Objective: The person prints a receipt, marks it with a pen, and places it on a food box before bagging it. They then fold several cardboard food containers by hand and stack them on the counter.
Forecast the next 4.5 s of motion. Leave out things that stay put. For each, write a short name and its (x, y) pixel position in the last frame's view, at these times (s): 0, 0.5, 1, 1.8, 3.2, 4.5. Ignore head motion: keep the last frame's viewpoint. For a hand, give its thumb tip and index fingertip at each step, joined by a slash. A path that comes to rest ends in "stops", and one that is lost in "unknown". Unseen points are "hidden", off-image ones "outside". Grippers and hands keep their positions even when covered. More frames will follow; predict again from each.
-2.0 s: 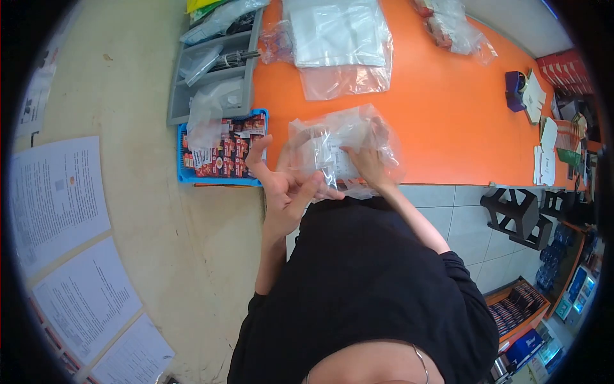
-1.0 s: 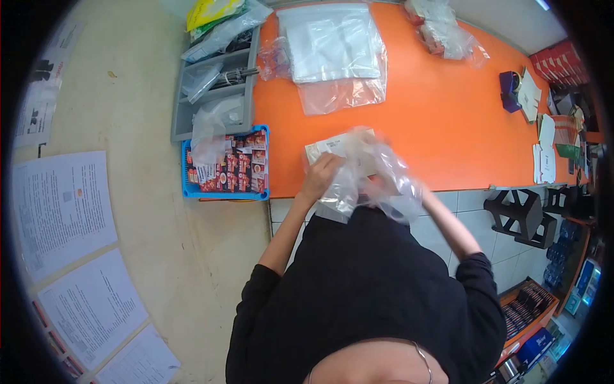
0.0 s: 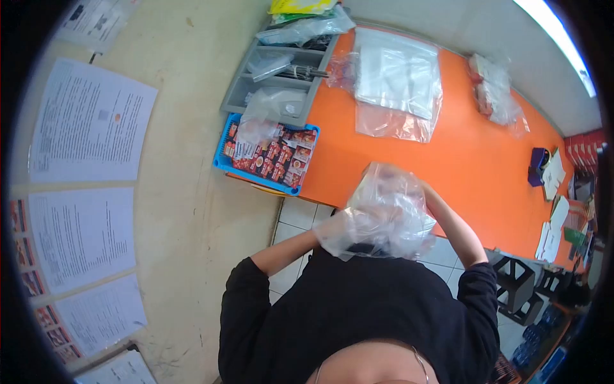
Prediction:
cream cardboard food box: (386, 190) (371, 176) (369, 159) (378, 175) (383, 166) (374, 166)
clear plastic carrier bag: (384, 213) (382, 193) (370, 163) (380, 174) (386, 174) (379, 181)
left hand: (381, 218)/(392, 200) (336, 171)/(350, 170) (365, 165)/(357, 146) (373, 172)/(380, 158) (373, 181)/(371, 170) (372, 184)/(371, 170)
right hand: (380, 188)/(370, 174) (400, 167)/(395, 173) (414, 165)/(408, 162) (237, 90)/(239, 88) (377, 189)/(380, 183) (385, 170)/(382, 163)

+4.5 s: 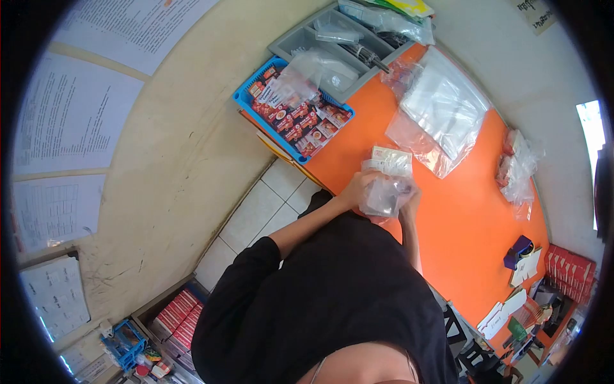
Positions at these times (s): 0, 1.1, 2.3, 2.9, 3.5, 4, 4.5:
cream cardboard food box: (390, 175) (484, 205) (501, 194) stops
clear plastic carrier bag: (387, 190) (478, 211) (501, 193) stops
clear wrapper with blue print: (401, 77) (401, 77) (409, 205) (400, 356) (446, 299) (454, 247) hidden
left hand: (382, 190)/(387, 177) (416, 211)/(425, 201) (426, 206)/(431, 200) (399, 341)/(399, 336) (440, 298)/(438, 294) (459, 262)/(457, 260) (452, 257)/(451, 254)
right hand: (397, 183)/(397, 175) (481, 216)/(488, 208) (428, 224)/(438, 220) (403, 366)/(403, 365) (445, 313)/(449, 314) (452, 262)/(454, 260) (450, 266)/(452, 265)

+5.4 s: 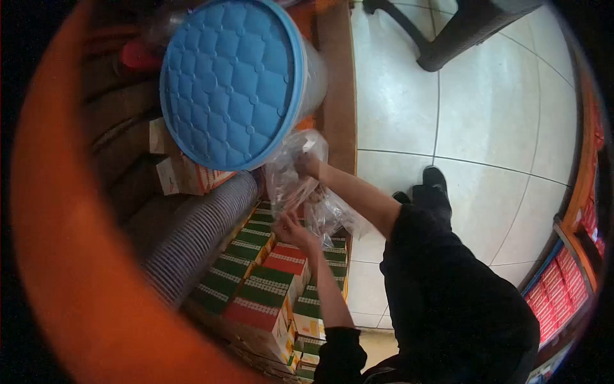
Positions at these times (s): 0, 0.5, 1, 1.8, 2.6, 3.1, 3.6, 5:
flat cardboard box blanks with QR code: (75, 303) (75, 303) (75, 303) hidden (110, 266) hidden (116, 260) (93, 249)
left hand: (287, 212)/(284, 213) (431, 366)/(424, 348) (65, 343)/(60, 332) unknown
right hand: (304, 172)/(299, 162) (496, 349)/(514, 313) unknown

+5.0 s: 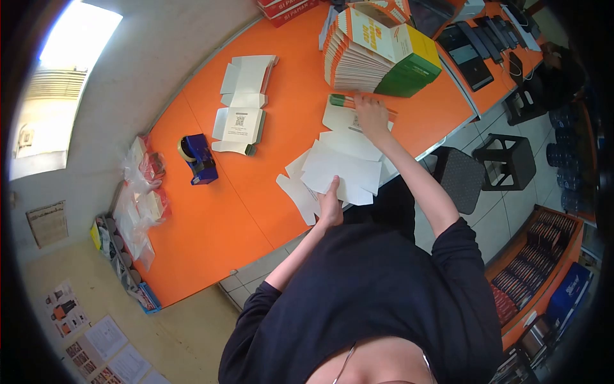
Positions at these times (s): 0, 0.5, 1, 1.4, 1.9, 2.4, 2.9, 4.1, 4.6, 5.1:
flat cardboard box blanks with QR code: (349, 149) (336, 177) (352, 142) (346, 158) (340, 164) (369, 162) (369, 164) (315, 172) (316, 173) (322, 172)
left hand: (337, 176)/(328, 172) (333, 181)/(328, 177) (320, 154)/(315, 145) (328, 155)/(325, 149) (315, 159)/(315, 158) (338, 162)/(322, 141) (341, 165)/(334, 157) (270, 172)/(266, 163) (270, 175)/(264, 166) (278, 166)/(278, 162)
right hand: (362, 109)/(359, 99) (332, 190)/(320, 175) (378, 129)/(373, 113) (345, 148)/(351, 124) (352, 150)/(347, 120) (397, 152)/(392, 134) (404, 141)/(411, 124) (358, 140)/(360, 140) (360, 147)/(362, 143) (349, 137)/(342, 130)

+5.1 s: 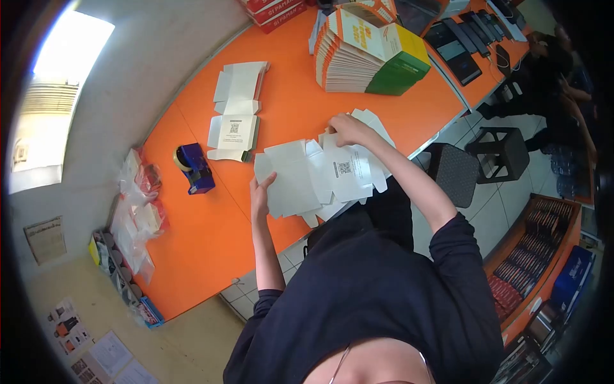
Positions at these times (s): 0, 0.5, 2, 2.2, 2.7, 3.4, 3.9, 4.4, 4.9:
flat cardboard box blanks with QR code: (319, 175) (325, 180) (324, 186) (323, 187) (328, 189) (334, 188) (338, 188) (359, 178) (360, 184)
left hand: (275, 171)/(275, 167) (280, 173)/(277, 168) (298, 152)/(294, 142) (297, 161)/(290, 154) (293, 160)/(287, 156) (307, 156)/(302, 154) (319, 137)/(315, 139) (324, 163)/(320, 151) (335, 191)/(332, 182)
right hand: (344, 138)/(337, 132) (347, 171)/(346, 163) (325, 154)/(325, 152) (324, 166)/(319, 153) (320, 164)/(312, 151) (336, 176)/(337, 175) (337, 175)/(336, 172) (338, 148)/(335, 144) (341, 190)/(340, 178)

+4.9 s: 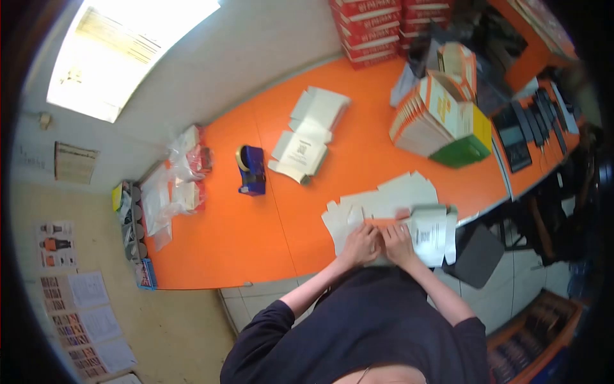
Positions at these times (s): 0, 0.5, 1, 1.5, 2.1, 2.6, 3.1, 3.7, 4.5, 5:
flat cardboard box blanks with QR code: (398, 240) (400, 236) (398, 237) (396, 235) (402, 233) (430, 231) (406, 228) (408, 232) (406, 234) (394, 237)
left hand: (375, 239)/(375, 230) (375, 206)/(370, 193) (353, 218)/(350, 209) (339, 232)/(349, 225) (337, 226)/(349, 210) (388, 230)/(387, 187) (368, 209)/(369, 203) (358, 186)/(358, 180) (362, 211)/(358, 207) (350, 210)/(347, 201)
right hand: (380, 239)/(383, 229) (375, 231)/(381, 222) (387, 218)/(384, 217) (358, 235)/(356, 226) (448, 244)/(449, 243) (446, 202)/(445, 189) (368, 197)/(368, 192) (371, 225)/(368, 213) (388, 212)/(387, 198) (371, 221)/(370, 219)

